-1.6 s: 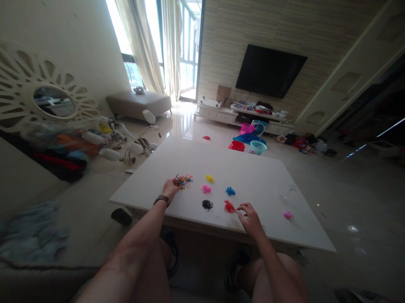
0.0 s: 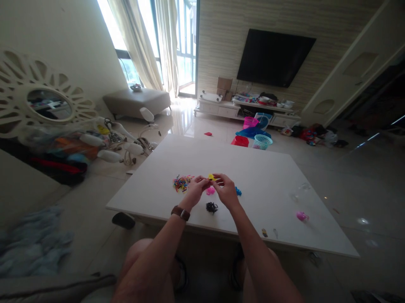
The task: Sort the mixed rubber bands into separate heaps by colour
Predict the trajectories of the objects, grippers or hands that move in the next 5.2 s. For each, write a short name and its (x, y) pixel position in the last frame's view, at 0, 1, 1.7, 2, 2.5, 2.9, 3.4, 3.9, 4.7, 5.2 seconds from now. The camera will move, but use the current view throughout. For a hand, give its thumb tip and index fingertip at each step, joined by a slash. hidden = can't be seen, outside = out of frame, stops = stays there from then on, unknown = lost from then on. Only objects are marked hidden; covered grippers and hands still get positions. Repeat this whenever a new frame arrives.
black rubber band: hidden (209, 182) (213, 194) (213, 202) hidden hidden hidden hidden hidden hidden
red rubber band: hidden hidden hidden hidden (210, 182) (212, 185) (232, 200) (232, 201) hidden hidden
left hand: (211, 180)/(207, 181) (209, 182)/(209, 182) (207, 181)/(206, 181) (209, 184)/(208, 182) (211, 185)/(210, 183) (215, 186)/(212, 185) (212, 187)/(210, 184) (212, 187)/(210, 184) (205, 184)/(205, 184) (182, 184)/(186, 184)
right hand: (213, 181)/(212, 177) (211, 183)/(212, 178) (217, 195)/(214, 191) (217, 203)/(212, 201) (211, 182)/(210, 184) (212, 184)/(213, 186) (233, 199)/(231, 198) (231, 199)/(231, 199) (217, 181)/(217, 180) (216, 182)/(215, 176)

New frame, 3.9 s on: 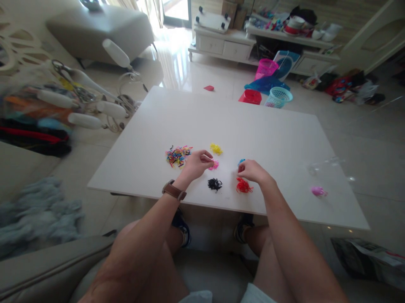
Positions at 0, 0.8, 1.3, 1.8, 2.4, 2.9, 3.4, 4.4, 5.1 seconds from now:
left hand: (215, 164)/(213, 161) (205, 160)/(205, 160) (176, 159)/(181, 158) (185, 164)/(186, 166) (180, 161)/(181, 159) (180, 168)/(182, 166) unknown
right hand: (237, 176)/(237, 175) (221, 154)/(221, 154) (219, 155)/(219, 148) (226, 157)/(225, 152) (232, 156)/(232, 149) (233, 158)/(231, 151) (231, 159)/(229, 151) (214, 159)/(213, 161) (225, 154)/(224, 156)

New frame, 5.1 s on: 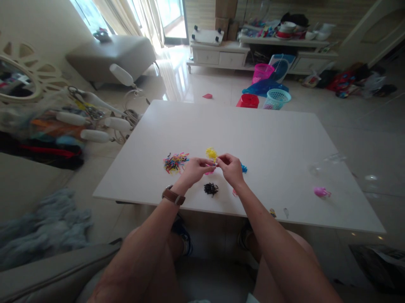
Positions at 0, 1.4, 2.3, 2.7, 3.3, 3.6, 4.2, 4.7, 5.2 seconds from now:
blue rubber band: hidden (218, 164) (235, 160) (244, 164) hidden hidden hidden hidden hidden
left hand: (217, 168)/(215, 166) (220, 166)/(219, 164) (209, 186)/(213, 185) (210, 187)/(216, 186) (188, 173)/(189, 172) (176, 168)/(179, 164) (177, 161)/(177, 159) (189, 156)/(185, 155) (209, 166)/(206, 164)
right hand: (217, 159)/(216, 161) (219, 164)/(219, 164) (238, 161)/(237, 161) (247, 164)/(245, 163) (249, 168)/(245, 164) (245, 164)/(243, 162) (242, 164)/(241, 164) (234, 162)/(233, 163) (208, 169)/(209, 169)

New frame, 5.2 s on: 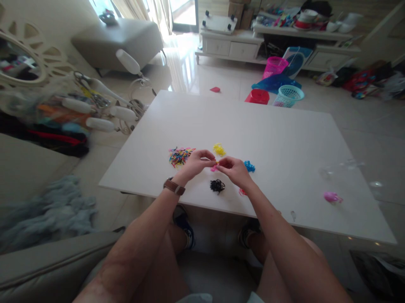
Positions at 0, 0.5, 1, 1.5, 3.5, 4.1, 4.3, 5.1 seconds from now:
red rubber band: (217, 164) (219, 163) (241, 181) (247, 183) hidden hidden hidden hidden
left hand: (217, 163)/(214, 160) (221, 161)/(217, 160) (220, 159)/(216, 160) (220, 157)/(217, 158) (193, 159)/(194, 157) (193, 151)/(191, 150) (197, 151)/(192, 147) (222, 162)/(219, 158)
right hand: (216, 166)/(217, 166) (219, 164)/(220, 165) (243, 180)/(243, 181) (250, 184)/(249, 183) (236, 171)/(235, 173) (234, 172)/(234, 173) (232, 171)/(231, 173) (223, 162)/(220, 160)

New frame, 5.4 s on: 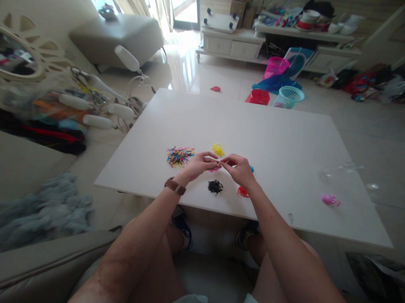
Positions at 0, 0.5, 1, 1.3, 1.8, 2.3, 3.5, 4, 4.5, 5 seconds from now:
black rubber band: hidden hidden hidden hidden hidden hidden (223, 157) (223, 160) (223, 163) (215, 187)
left hand: (220, 164)/(217, 160) (218, 160)/(214, 156) (216, 161)/(213, 157) (218, 161)/(215, 159) (221, 162)/(218, 162) (219, 160)/(218, 161) (219, 151)/(225, 152) (222, 159)/(227, 155) (217, 153)/(217, 150) (217, 148)/(214, 152)
right hand: (221, 163)/(220, 163) (221, 166)/(218, 167) (218, 161)/(216, 161) (217, 162)/(217, 163) (219, 164)/(218, 164) (222, 160)/(221, 161) (240, 160)/(236, 158) (225, 162)/(221, 159) (222, 164)/(222, 165) (218, 187)/(216, 187)

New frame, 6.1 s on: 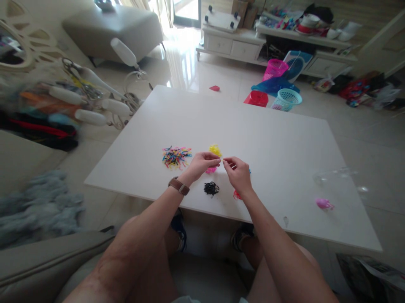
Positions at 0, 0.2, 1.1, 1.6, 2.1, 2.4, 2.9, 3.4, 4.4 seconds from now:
black rubber band: hidden hidden hidden hidden hidden (197, 152) (209, 161) (217, 164) (214, 184)
left hand: (222, 160)/(219, 159) (216, 157)/(211, 154) (184, 148)/(185, 145) (183, 163)/(188, 158) (188, 154)/(188, 154) (199, 153)/(196, 152) (212, 163)/(210, 162) (214, 164)/(211, 162) (207, 162)/(209, 162)
right hand: (225, 161)/(222, 161) (225, 163)/(223, 160) (227, 166)/(224, 165) (223, 165)/(220, 165) (223, 168)/(221, 168) (220, 166)/(219, 168) (211, 163)/(209, 161) (217, 165)/(217, 167) (217, 185)/(214, 185)

